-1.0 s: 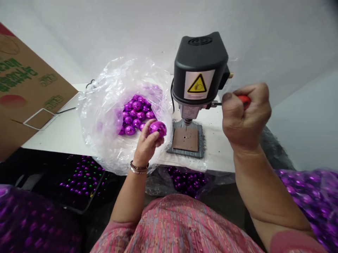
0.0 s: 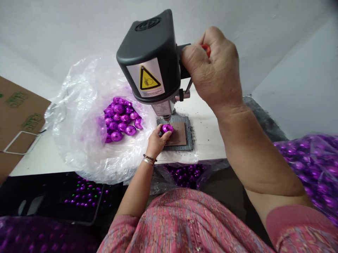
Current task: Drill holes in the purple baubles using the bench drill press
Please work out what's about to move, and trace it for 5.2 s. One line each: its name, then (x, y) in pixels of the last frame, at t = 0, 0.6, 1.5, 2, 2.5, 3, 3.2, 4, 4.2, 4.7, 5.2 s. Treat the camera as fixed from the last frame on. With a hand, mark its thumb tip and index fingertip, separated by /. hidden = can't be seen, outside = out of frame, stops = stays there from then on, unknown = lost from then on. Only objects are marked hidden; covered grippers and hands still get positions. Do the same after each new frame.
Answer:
drill press feed lever with red handle: (201, 58) (201, 53) (199, 119) (195, 127) (203, 92) (203, 94) (202, 95) (198, 53) (199, 51) (199, 51) (202, 54)
shiny purple bauble: (167, 130) (172, 130) (172, 130) (173, 131) (174, 147) hidden hidden hidden hidden hidden hidden
shiny purple bauble: (138, 124) (138, 124) (138, 124) (138, 124) (138, 124) (138, 124) (134, 123) (164, 134) (164, 131) (166, 130) (172, 130)
left hand: (170, 131)/(164, 124) (176, 135)/(170, 124) (177, 134)/(172, 126) (177, 134)/(173, 127) (166, 151)/(171, 137) (140, 128)/(140, 119) (139, 126)/(133, 118) (167, 136)/(163, 129) (168, 132)/(164, 127) (172, 133)/(166, 125) (176, 136)/(170, 123)
right hand: (186, 46)/(201, 58) (186, 41)/(203, 53) (192, 119)/(192, 117) (190, 124)/(192, 124) (190, 89)/(199, 93) (190, 92)/(199, 94) (191, 92)/(197, 94) (189, 37)/(203, 49) (189, 35)/(203, 49) (189, 32)/(203, 47) (188, 44)/(204, 54)

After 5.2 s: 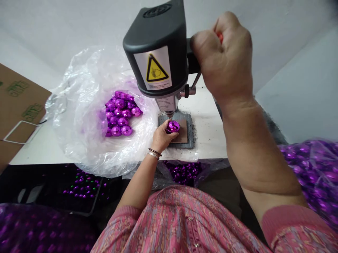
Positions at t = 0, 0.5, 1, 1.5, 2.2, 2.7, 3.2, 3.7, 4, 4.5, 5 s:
drill press feed lever with red handle: (213, 46) (205, 113) (202, 119) (206, 109) (212, 87) (212, 89) (211, 91) (210, 93) (209, 93) (211, 82) (211, 84)
shiny purple bauble: (173, 127) (172, 128) (171, 129) (169, 129) (166, 197) hidden hidden hidden hidden hidden hidden
shiny purple bauble: (127, 131) (127, 131) (127, 131) (127, 131) (126, 132) (121, 132) outside hidden hidden hidden hidden
shiny purple bauble: (116, 131) (116, 131) (116, 131) (116, 131) (116, 131) (116, 131) (115, 132) (146, 132) (165, 131) (170, 128) (174, 127)
left hand: (177, 133)/(171, 119) (177, 134)/(172, 119) (177, 134)/(173, 120) (177, 134)/(173, 121) (128, 129)/(122, 127) (127, 134)/(126, 128) (104, 127)/(102, 125) unknown
right hand: (199, 35)/(216, 46) (195, 111)/(198, 110) (195, 117)/(195, 117) (197, 105)/(200, 109) (196, 81)/(208, 88) (198, 86)/(208, 91) (198, 91)/(210, 95) (197, 90)/(206, 94) (196, 87)/(204, 92) (197, 70)/(204, 79) (195, 72)/(206, 81)

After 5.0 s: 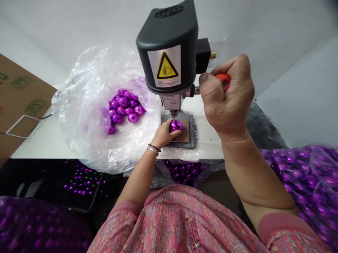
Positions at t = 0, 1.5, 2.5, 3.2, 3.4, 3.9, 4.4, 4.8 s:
drill press feed lever with red handle: (219, 84) (221, 41) (210, 111) (207, 118) (204, 122) (216, 92) stops
shiny purple bauble: (176, 126) (178, 125) (176, 126) (175, 127) (174, 127) (173, 135) (157, 162) hidden
left hand: (180, 131)/(176, 120) (178, 131)/(175, 118) (179, 131)/(177, 119) (179, 132)/(176, 118) (179, 132)/(177, 120) (178, 142)/(179, 125) (127, 122)/(127, 118) (137, 121)/(132, 112)
right hand: (204, 71)/(213, 81) (214, 23)/(228, 39) (199, 109)/(202, 108) (198, 117)/(201, 113) (197, 121)/(199, 120) (205, 86)/(211, 91) (202, 92)/(211, 93) (203, 90)/(209, 93)

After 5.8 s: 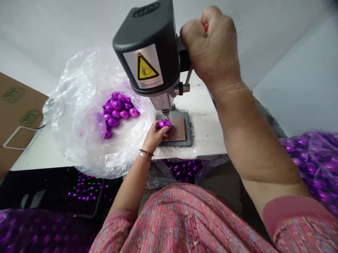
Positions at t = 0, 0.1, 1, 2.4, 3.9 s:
drill press feed lever with red handle: (200, 39) (200, 36) (200, 92) (202, 77) (202, 45)
shiny purple bauble: (164, 125) (165, 125) (171, 125) (170, 132) hidden
shiny purple bauble: (124, 115) (124, 115) (124, 115) (124, 115) (162, 129)
left hand: (169, 125)/(166, 123) (170, 126)/(166, 122) (176, 131)/(168, 118) (172, 140)/(171, 125) (166, 131)/(160, 123)
right hand: (187, 20)/(203, 34) (188, 19)/(204, 32) (188, 85)/(199, 89) (191, 71)/(196, 77) (188, 35)/(202, 45)

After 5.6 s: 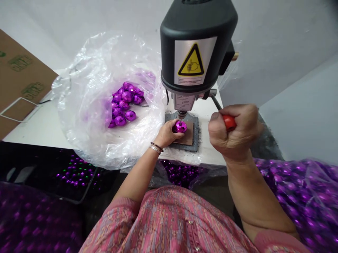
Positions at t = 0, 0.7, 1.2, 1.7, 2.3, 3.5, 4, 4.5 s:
drill press feed lever with red handle: (226, 117) (217, 126) (245, 87) (244, 91) (252, 49) (254, 38) (253, 41) (241, 92)
shiny purple bauble: (181, 127) (179, 127) (173, 142) hidden hidden hidden hidden hidden
shiny purple bauble: (130, 116) (130, 116) (130, 116) (132, 115) (167, 132) (176, 126) (180, 126) (180, 127)
left hand: (182, 134)/(182, 123) (182, 134)/(181, 121) (178, 151)/(180, 133) (135, 119)/(131, 110) (168, 133)/(169, 126) (179, 128)/(177, 123) (182, 132)/(177, 120) (183, 132)/(180, 119)
right hand: (216, 117)/(218, 114) (209, 125)/(210, 124) (233, 75)/(235, 85) (228, 83)/(233, 90) (239, 38)/(253, 51) (249, 15)/(264, 38) (257, 14)/(267, 34) (229, 83)/(240, 89)

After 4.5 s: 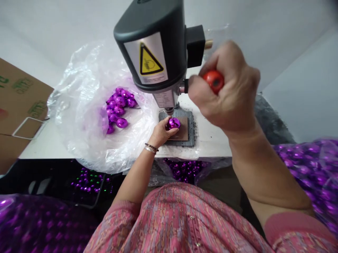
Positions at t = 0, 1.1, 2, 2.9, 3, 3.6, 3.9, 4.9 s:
drill press feed lever with red handle: (209, 82) (198, 120) (213, 84) (214, 30) (214, 28) (214, 26) (215, 27) (205, 109)
shiny purple bauble: (122, 123) (122, 123) (123, 123) (149, 123) (153, 123) (171, 123) (172, 124) (176, 124)
left hand: (178, 129)/(173, 116) (178, 130)/(174, 117) (123, 121)/(117, 119) unknown
right hand: (196, 74)/(208, 79) (191, 119)/(192, 120) (196, 78)/(208, 83) (199, 11)/(217, 28) (199, 9)/(217, 27) (206, 1)/(218, 23) (203, 4)/(219, 24) (193, 108)/(197, 109)

